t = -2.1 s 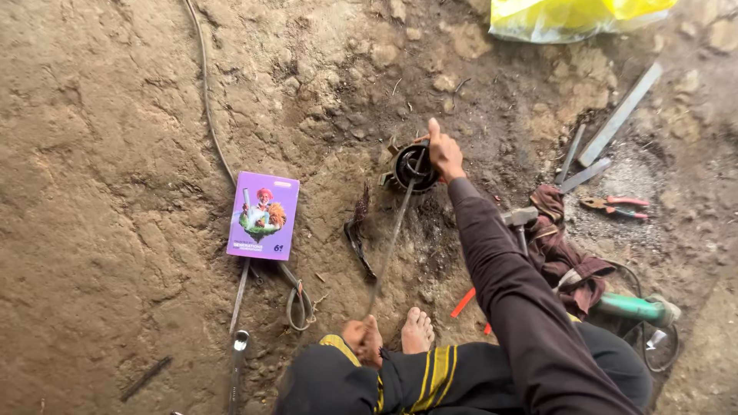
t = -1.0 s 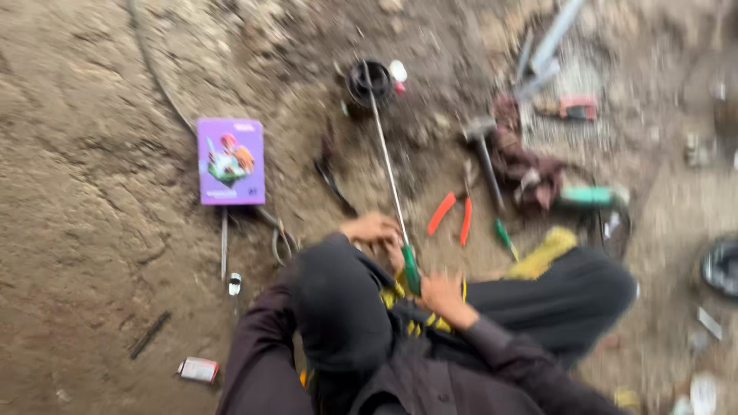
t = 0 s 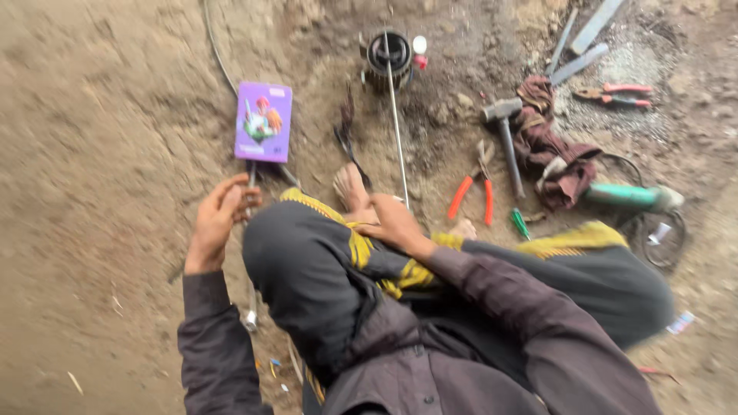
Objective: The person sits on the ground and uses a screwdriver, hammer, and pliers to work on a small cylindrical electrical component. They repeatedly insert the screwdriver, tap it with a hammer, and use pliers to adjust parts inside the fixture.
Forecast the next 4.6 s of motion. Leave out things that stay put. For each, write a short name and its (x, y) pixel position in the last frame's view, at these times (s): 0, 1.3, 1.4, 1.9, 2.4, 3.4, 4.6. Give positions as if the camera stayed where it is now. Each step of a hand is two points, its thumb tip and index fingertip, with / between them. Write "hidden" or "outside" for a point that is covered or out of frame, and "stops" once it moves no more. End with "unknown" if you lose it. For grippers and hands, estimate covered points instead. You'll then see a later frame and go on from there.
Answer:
long green-handled screwdriver: (399, 144) (435, 127) (436, 128) (438, 151) (438, 151) (436, 138) (448, 138)
black cylindrical motor housing: (387, 58) (387, 58) (387, 58) (387, 58) (387, 58) (394, 70) (388, 77)
left hand: (235, 189)/(245, 178) (371, 294)/(367, 296) (357, 303)/(353, 305) (367, 280)/(361, 277) (374, 324)/(390, 313) (385, 106)/(377, 37) (395, 106)/(365, 63)
right hand: (357, 230)/(370, 204) (470, 180)/(469, 176) (472, 181)/(470, 176) (433, 196)/(436, 196) (361, 231)/(338, 241) (468, 200)/(479, 218) (509, 191)/(514, 191)

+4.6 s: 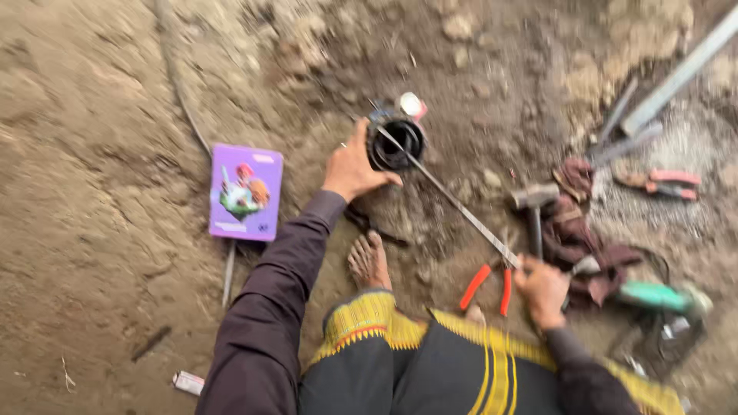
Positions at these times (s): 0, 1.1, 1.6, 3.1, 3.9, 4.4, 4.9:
long green-handled screwdriver: (459, 207) (462, 208) (436, 224) (458, 208) (466, 204) (456, 210) (462, 213)
left hand: (404, 181)/(367, 118) (415, 169)/(383, 117) (414, 167)/(390, 111) (406, 163)/(376, 109) (406, 156)/(374, 106) (406, 163)/(373, 109) (390, 139)/(370, 108)
right hand: (518, 265)/(522, 262) (520, 247)/(525, 256) (458, 290)/(462, 294) (524, 254)/(536, 270) (537, 267)/(541, 279) (515, 280)/(529, 276) (506, 267)/(525, 269)

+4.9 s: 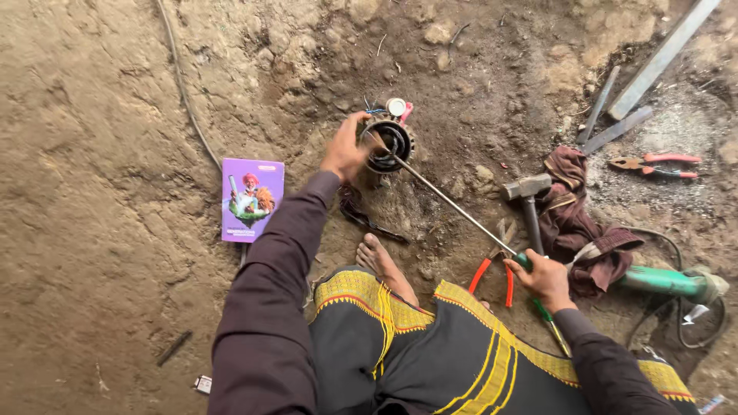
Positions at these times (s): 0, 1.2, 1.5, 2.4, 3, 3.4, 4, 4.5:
long green-handled screwdriver: (457, 207) (478, 262) (480, 272) (487, 230) (489, 270) (496, 276) (522, 340) (480, 296)
black cylindrical motor housing: (386, 146) (430, 209) (433, 213) (426, 181) (428, 190) (425, 189) (433, 190) (431, 191)
left hand: (382, 142)/(363, 116) (418, 171)/(426, 177) (417, 179)/(427, 182) (441, 204)/(389, 161) (440, 220)/(404, 168) (439, 219)/(399, 169) (448, 218)/(407, 165) (462, 191)/(407, 175)
right hand: (508, 260)/(528, 261) (552, 318)/(562, 314) (544, 310)/(557, 314) (539, 298)/(558, 291) (556, 365)/(571, 359) (568, 378)/(569, 365) outside (595, 346)/(566, 342)

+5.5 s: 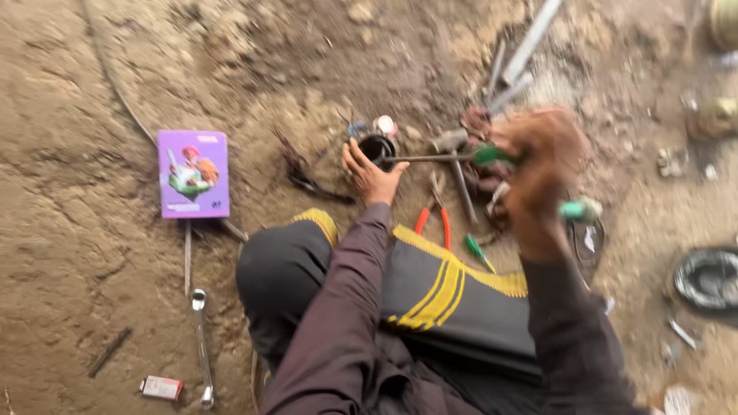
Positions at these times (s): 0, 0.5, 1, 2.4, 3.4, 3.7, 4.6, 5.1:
long green-handled screwdriver: (444, 158) (426, 212) (415, 212) (407, 213) (430, 203) (423, 208) stops
steel hammer with dark handle: (458, 175) (458, 175) (458, 175) (458, 175) (458, 175) (458, 175) (462, 148) (399, 188)
left hand: (404, 161)/(349, 139) (392, 181)/(343, 145) (388, 188)/(346, 148) (379, 186)/(342, 146) (447, 222)/(449, 198) (453, 231)/(453, 226) (462, 245)/(444, 236) (461, 238)/(452, 231)
right hand: (545, 123)/(538, 143) (535, 271)/(515, 271) (496, 258)/(488, 267) (476, 258)/(474, 266) (501, 225)/(501, 235) (477, 219)/(483, 220) (474, 179)/(474, 191) (427, 203)/(439, 196)

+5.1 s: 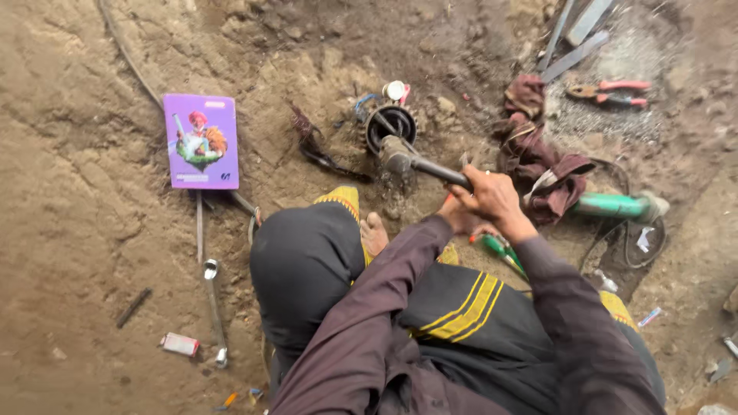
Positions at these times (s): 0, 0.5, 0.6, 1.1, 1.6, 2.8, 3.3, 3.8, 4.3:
long green-handled screwdriver: (447, 188) (447, 183) (450, 185) (449, 185) (451, 186) (456, 193) (460, 204) (459, 196) (468, 207)
steel hammer with dark handle: (424, 167) (444, 147) (461, 131) (445, 145) (461, 137) (468, 147) (455, 160) (507, 121) (430, 172)
left hand: (490, 225)/(481, 216) (500, 233)/(488, 212) (500, 235)/(480, 219) (497, 233)/(480, 227) (494, 218)/(486, 217) (502, 237)/(479, 226) (502, 230)/(493, 221) (498, 231)/(482, 226) (515, 236)/(509, 210)
right hand: (454, 186)/(469, 179) (464, 173)/(474, 171) (479, 169)/(487, 171) (466, 174)/(486, 171) (477, 172)/(488, 173) (468, 165)/(474, 155) (470, 186)/(476, 180) (485, 171)/(484, 165) (466, 195)/(484, 185)

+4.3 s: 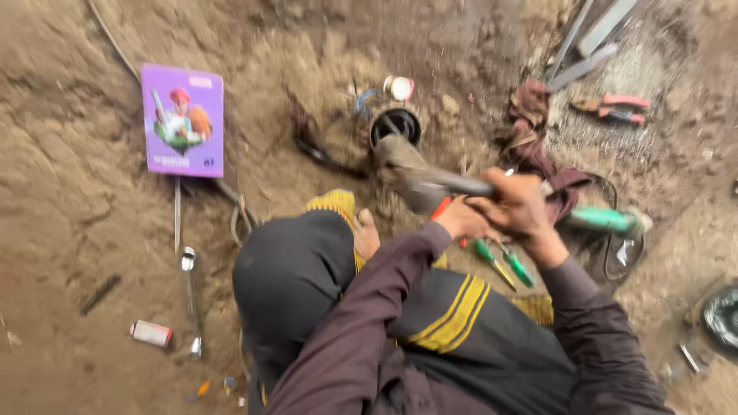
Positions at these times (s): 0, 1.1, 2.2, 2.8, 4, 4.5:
long green-handled screwdriver: (461, 211) (465, 206) (457, 202) (455, 197) (551, 188) (564, 190)
steel hammer with dark handle: (432, 179) (452, 157) (478, 169) (526, 129) (537, 150) (537, 150)
left hand: (506, 244)/(502, 217) (494, 239)/(478, 227) (487, 231)/(477, 230) (490, 236)/(474, 226) (390, 120)/(352, 98) (404, 127)/(383, 94)
right hand: (466, 205)/(485, 196) (478, 192)/(490, 183) (486, 186)/(498, 181) (521, 168)/(524, 181) (545, 206)/(562, 210) (666, 179)/(626, 200)

